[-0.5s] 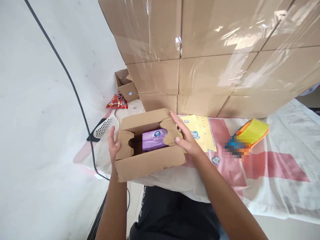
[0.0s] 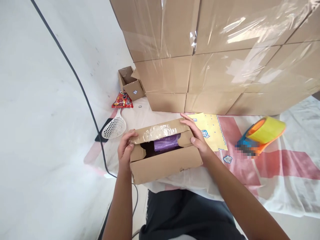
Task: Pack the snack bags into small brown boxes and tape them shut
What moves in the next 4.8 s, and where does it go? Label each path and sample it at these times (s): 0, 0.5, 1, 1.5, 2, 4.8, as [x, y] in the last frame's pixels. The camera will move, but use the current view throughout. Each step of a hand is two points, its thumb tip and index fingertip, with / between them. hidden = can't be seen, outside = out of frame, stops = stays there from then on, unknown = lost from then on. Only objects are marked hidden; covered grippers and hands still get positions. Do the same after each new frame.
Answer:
small brown cardboard box with tape patch: [164, 151] [165, 150] [163, 142] [163, 143] [157, 130] [157, 130]
orange and blue tape dispenser with yellow tape: [261, 136] [261, 136] [261, 136] [261, 136] hidden [295, 150]
left hand: [134, 143]/[136, 134] [152, 183]/[149, 159] [141, 145]/[131, 130] [144, 151]/[142, 140] [153, 142]/[156, 134] [213, 156]/[207, 167]
right hand: [190, 137]/[180, 122] [189, 135]/[181, 127] [188, 138]/[184, 115] [229, 136]/[233, 121] unknown

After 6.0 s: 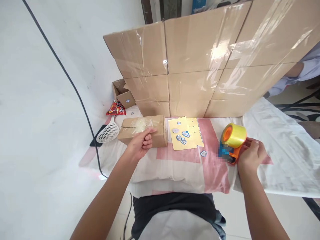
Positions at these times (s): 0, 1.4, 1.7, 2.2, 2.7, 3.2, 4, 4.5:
small brown cardboard box with tape patch: [142, 130] [140, 130] [141, 130] [143, 130] [142, 130] [142, 131] [136, 134] [131, 136]
left hand: [150, 127]/[155, 130] [148, 122]/[150, 127] [148, 124]/[149, 129] [138, 116]/[137, 121] [152, 118]/[153, 121] [154, 116]/[154, 120] [150, 134]/[151, 137] [145, 147]/[147, 155]

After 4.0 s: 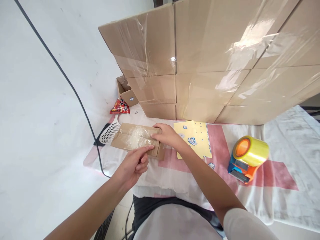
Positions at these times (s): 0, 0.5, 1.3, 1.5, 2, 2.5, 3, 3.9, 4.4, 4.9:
small brown cardboard box with tape patch: [138, 140] [133, 141] [130, 143] [130, 143] [132, 143] stops
left hand: [152, 146]/[154, 147] [145, 162]/[147, 170] [144, 159]/[146, 151] [144, 161]/[145, 152] [143, 163]/[145, 157] [186, 151]/[185, 145] [186, 145]/[186, 143] [184, 148]/[187, 148] [185, 147]/[188, 145] [181, 148]/[185, 148]
right hand: [153, 136]/[152, 132] [148, 136]/[148, 133] [148, 132]/[147, 136] [152, 130]/[151, 136] [186, 146]/[182, 145] [189, 139]/[188, 139] [190, 140]/[188, 137] [189, 144]/[191, 143] stops

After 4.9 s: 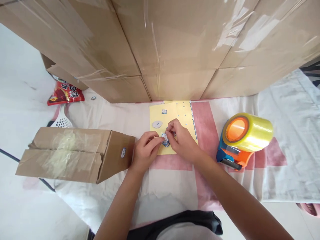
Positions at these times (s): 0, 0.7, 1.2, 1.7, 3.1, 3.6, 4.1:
small white and blue sticker: hidden hidden [161, 138] [160, 139] [124, 157] [124, 155] [120, 165]
left hand: [158, 142]/[164, 141] [156, 142]/[161, 142] [156, 140]/[155, 136] [155, 141]/[155, 138] [57, 157]/[20, 151] unknown
right hand: [168, 133]/[170, 132] [173, 127]/[172, 126] [174, 125]/[170, 119] [174, 127]/[174, 119] [130, 156]/[129, 158] [124, 156]/[126, 144] [117, 167]/[128, 153]

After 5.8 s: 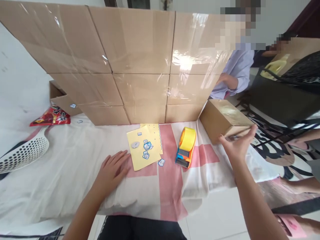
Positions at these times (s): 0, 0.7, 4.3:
small brown cardboard box with tape patch: [225, 120] [203, 106] [204, 110]
red snack bag: [51, 117] [51, 117] [74, 138]
left hand: [126, 166]/[130, 155] [125, 165]/[129, 156] [56, 156]/[53, 132]
right hand: [217, 132]/[250, 121] [204, 125]/[209, 117] [71, 126]/[93, 103]

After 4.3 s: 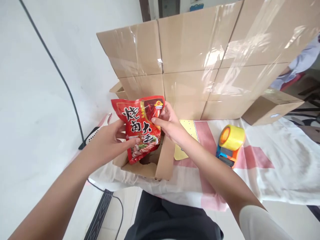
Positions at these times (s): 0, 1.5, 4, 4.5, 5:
orange and blue tape dispenser with yellow tape: [230, 145] [230, 145] [221, 145] [204, 128] [207, 128]
red snack bag: [141, 127] [147, 154] hidden hidden hidden
small brown cardboard box: [149, 160] [145, 152] [142, 131] stops
left hand: [140, 137]/[134, 121] [122, 165]/[118, 151] [129, 138]/[129, 132] [202, 143]/[201, 154] [197, 138]/[200, 150]
right hand: [149, 117]/[156, 100] [158, 120]/[157, 119] [234, 134]/[233, 146] [219, 119]/[214, 131] [223, 121]/[216, 132]

